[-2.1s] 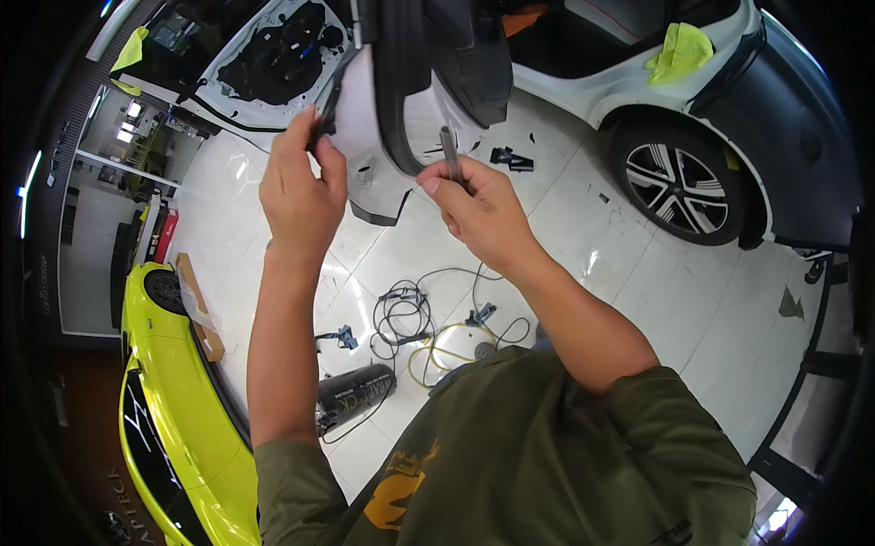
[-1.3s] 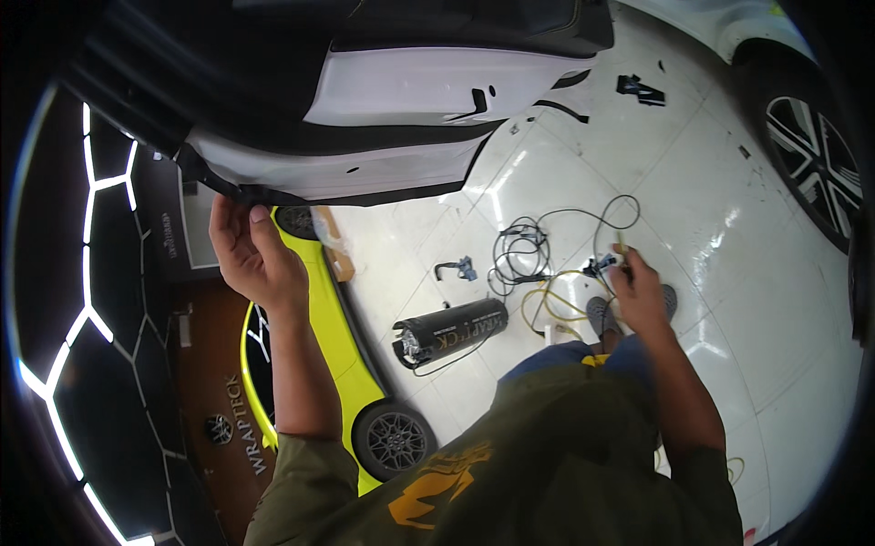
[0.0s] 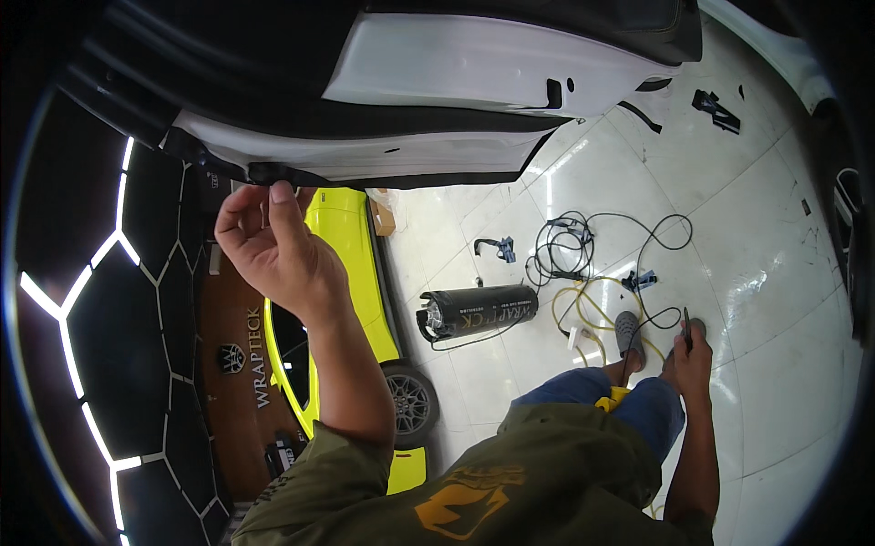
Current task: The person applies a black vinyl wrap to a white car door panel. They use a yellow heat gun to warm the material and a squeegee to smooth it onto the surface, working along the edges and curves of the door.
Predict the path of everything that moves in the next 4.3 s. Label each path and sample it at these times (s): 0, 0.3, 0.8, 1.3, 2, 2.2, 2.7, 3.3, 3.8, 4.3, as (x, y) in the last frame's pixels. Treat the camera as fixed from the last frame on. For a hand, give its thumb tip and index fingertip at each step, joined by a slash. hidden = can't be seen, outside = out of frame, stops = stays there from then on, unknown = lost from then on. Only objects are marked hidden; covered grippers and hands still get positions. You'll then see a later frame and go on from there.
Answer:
silver utility knife: (686, 329) (675, 331) (655, 334) (581, 241) (210, 141) (230, 114) (244, 132) (251, 126) (686, 260) (391, 269)
left hand: (278, 192)/(251, 186) (274, 182)/(246, 173) (266, 147)/(216, 143) (322, 178)/(329, 155) (326, 144)/(341, 132) (318, 142)/(334, 132) (320, 135)/(333, 124) (321, 156)/(313, 152) (329, 146)/(290, 129) (245, 178)/(269, 158)
right hand: (682, 338)/(686, 322) (670, 341)/(673, 317) (650, 342)/(653, 325) (553, 267)/(554, 226) (240, 157)/(204, 138) (245, 123)/(215, 110) (248, 131)/(213, 129) (251, 130)/(227, 122) (611, 312)/(653, 193) (403, 304)/(408, 291)

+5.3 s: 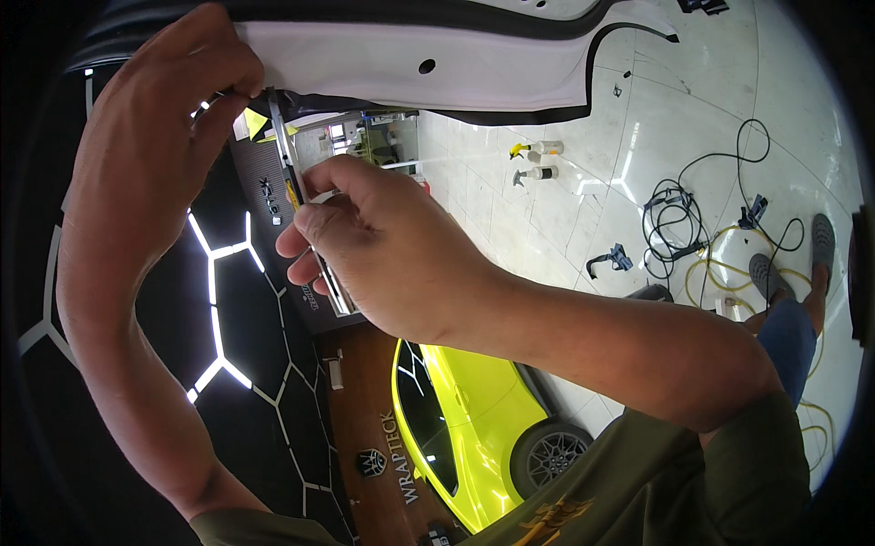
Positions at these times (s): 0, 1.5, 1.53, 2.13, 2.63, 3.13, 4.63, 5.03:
silver utility knife: (302, 202) (286, 193) (285, 192) (289, 203) (286, 197) (275, 208) (307, 2) outside
left hand: (216, 97)/(220, 85) (199, 106)/(213, 82) (199, 104)/(213, 80) (199, 111)/(209, 93) (185, 106)/(199, 83) (196, 108)/(211, 88) (424, 128)/(406, 104) (462, 137)/(456, 113)
right hand: (306, 207)/(298, 208) (296, 198)/(283, 202) (297, 198)/(284, 201) (308, 207)/(295, 211) (301, 218)/(292, 215) (283, 225)/(280, 221) (318, 67)/(332, 47) (322, 57)/(336, 43)

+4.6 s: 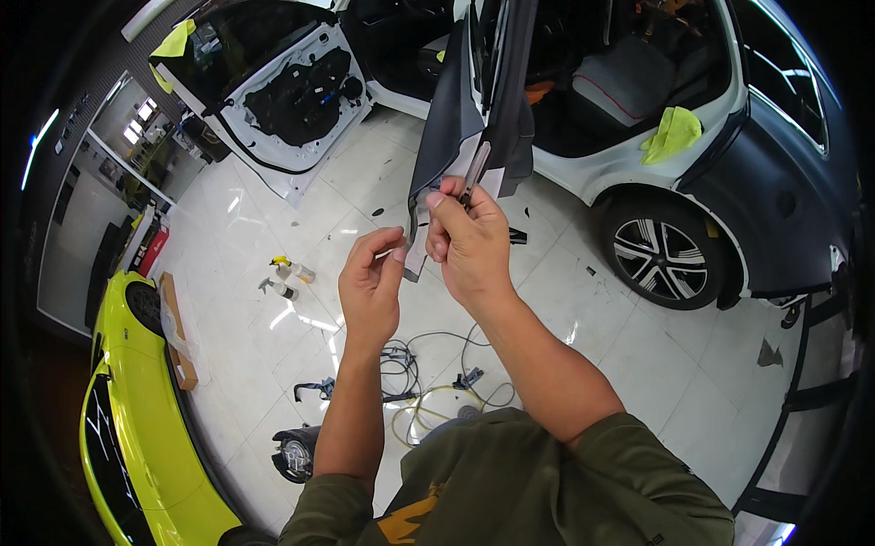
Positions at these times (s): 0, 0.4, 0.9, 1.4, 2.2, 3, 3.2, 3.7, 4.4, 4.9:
silver utility knife: (474, 173) (478, 170) (486, 164) (489, 172) (485, 164) (491, 169) (482, 164) (489, 168) (484, 165) (503, 268)
left hand: (400, 252)/(400, 231) (403, 268)/(403, 251) (426, 190)/(427, 170) (428, 191)/(428, 174) (428, 190)/(427, 172) (431, 187)/(426, 171) (430, 187)/(426, 171) (433, 187)/(426, 173) (427, 189)/(430, 164) (413, 182)/(413, 162)
right hand: (436, 195)/(441, 190) (438, 191)/(443, 190) (447, 184)/(448, 183) (448, 188)/(446, 187) (450, 181)/(451, 185) (447, 186)/(456, 187) (442, 185)/(456, 191) (454, 184)/(458, 193) (442, 179)/(439, 185) (481, 281)/(480, 284)

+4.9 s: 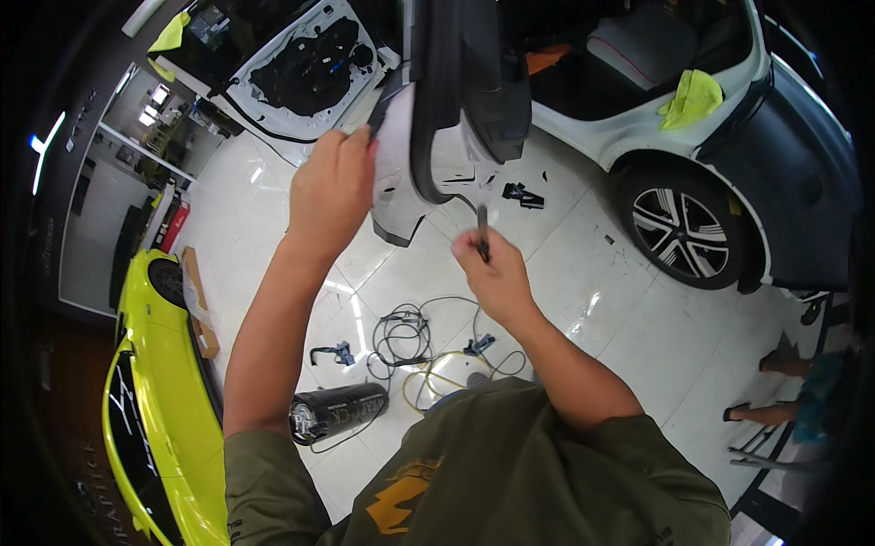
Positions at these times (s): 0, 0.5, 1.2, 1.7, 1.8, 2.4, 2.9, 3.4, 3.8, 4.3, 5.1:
silver utility knife: (483, 233) (549, 327) (556, 320) (557, 325) (553, 324) (526, 318) (445, 382) (224, 490) outside (327, 518) (327, 518)
yellow heat gun: hidden hidden (508, 421) (508, 421) (508, 421) (508, 421) (508, 421) (517, 438) (559, 362) (638, 268) (633, 270)
left hand: (371, 147)/(365, 128) (353, 151)/(345, 135) (331, 165)/(326, 152) (328, 180)/(321, 152) (336, 192)/(321, 153) (355, 202)/(352, 180) (436, 369)/(444, 366) (308, 428)/(304, 422) outside (450, 331)/(450, 310) (297, 183)/(306, 159)
right hand: (458, 247)/(459, 250) (548, 330)/(550, 332) (566, 325)/(565, 311) (566, 332)/(562, 321) (559, 330)/(554, 322) (525, 319)/(518, 311) (495, 369)/(498, 370) (503, 445)/(513, 441) (562, 374)/(566, 367) (687, 333)/(662, 313) (628, 416)/(622, 360)

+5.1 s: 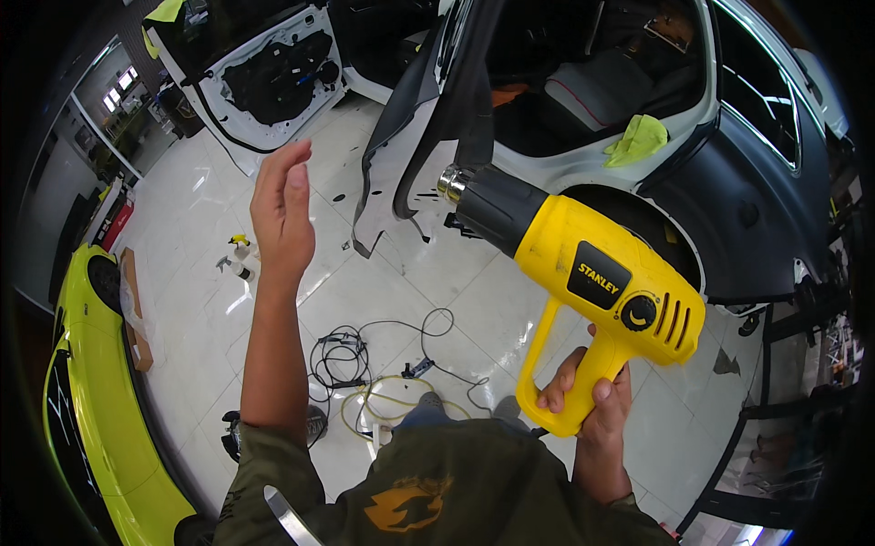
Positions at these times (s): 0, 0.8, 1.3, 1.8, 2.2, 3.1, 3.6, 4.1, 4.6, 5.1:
yellow heat gun: (591, 273) (587, 315) (558, 240) (566, 218) (588, 219) (593, 254) (548, 365) (524, 387) (520, 387) (493, 383)
left hand: (303, 166)/(311, 146) (359, 152)/(365, 121) (306, 186)/(302, 161) (377, 123)/(370, 102) (400, 108)/(393, 87) (286, 235)/(300, 227) (360, 172)/(360, 158) (400, 198)/(387, 155) (387, 228)/(376, 208) (389, 241)/(376, 229)
right hand: (606, 383)/(591, 342) (610, 390)/(602, 368) (614, 335)/(582, 298) (622, 316)/(590, 277) (634, 313)/(607, 277) (617, 364)/(596, 325) (455, 481)/(507, 434) (458, 463)/(491, 446) (459, 464)/(491, 448) (424, 470)/(466, 447)

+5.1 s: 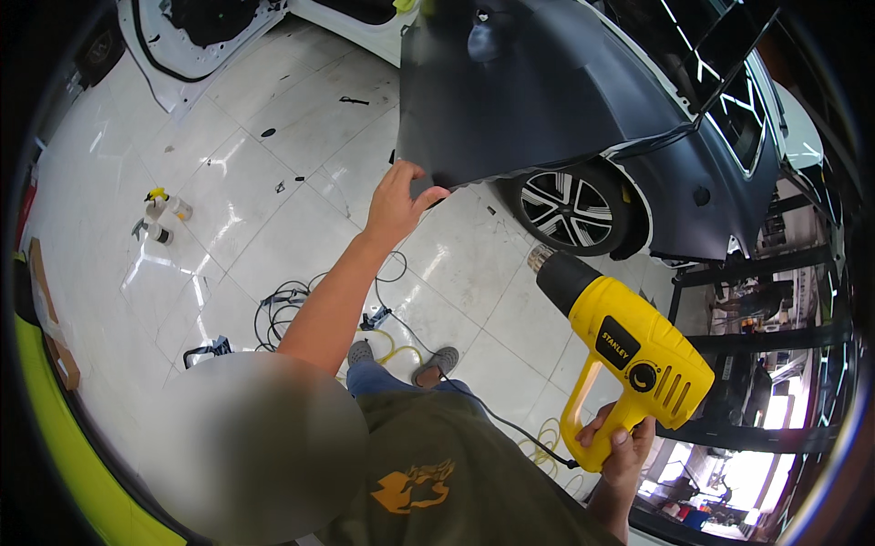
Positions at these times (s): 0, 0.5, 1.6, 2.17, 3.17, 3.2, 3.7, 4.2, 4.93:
yellow heat gun: (629, 344) (606, 330) (584, 313) (583, 327) (578, 320) (578, 319) (578, 324) (569, 314) (574, 327)
left hand: (445, 194)/(418, 176) (376, 228)/(372, 229) (441, 193)/(419, 185) (444, 199)/(428, 193) (431, 206)/(452, 208) (430, 203)/(451, 204) (444, 209)/(456, 211) (439, 208)/(456, 207) (431, 156)/(419, 179)
right hand: (619, 430)/(618, 401) (611, 417)/(607, 391) (602, 389)/(582, 378) (596, 391)/(587, 382) (595, 382)/(587, 374) (595, 381)/(587, 374) (593, 382)/(588, 376) (587, 371)/(580, 365) (591, 376)/(584, 372)

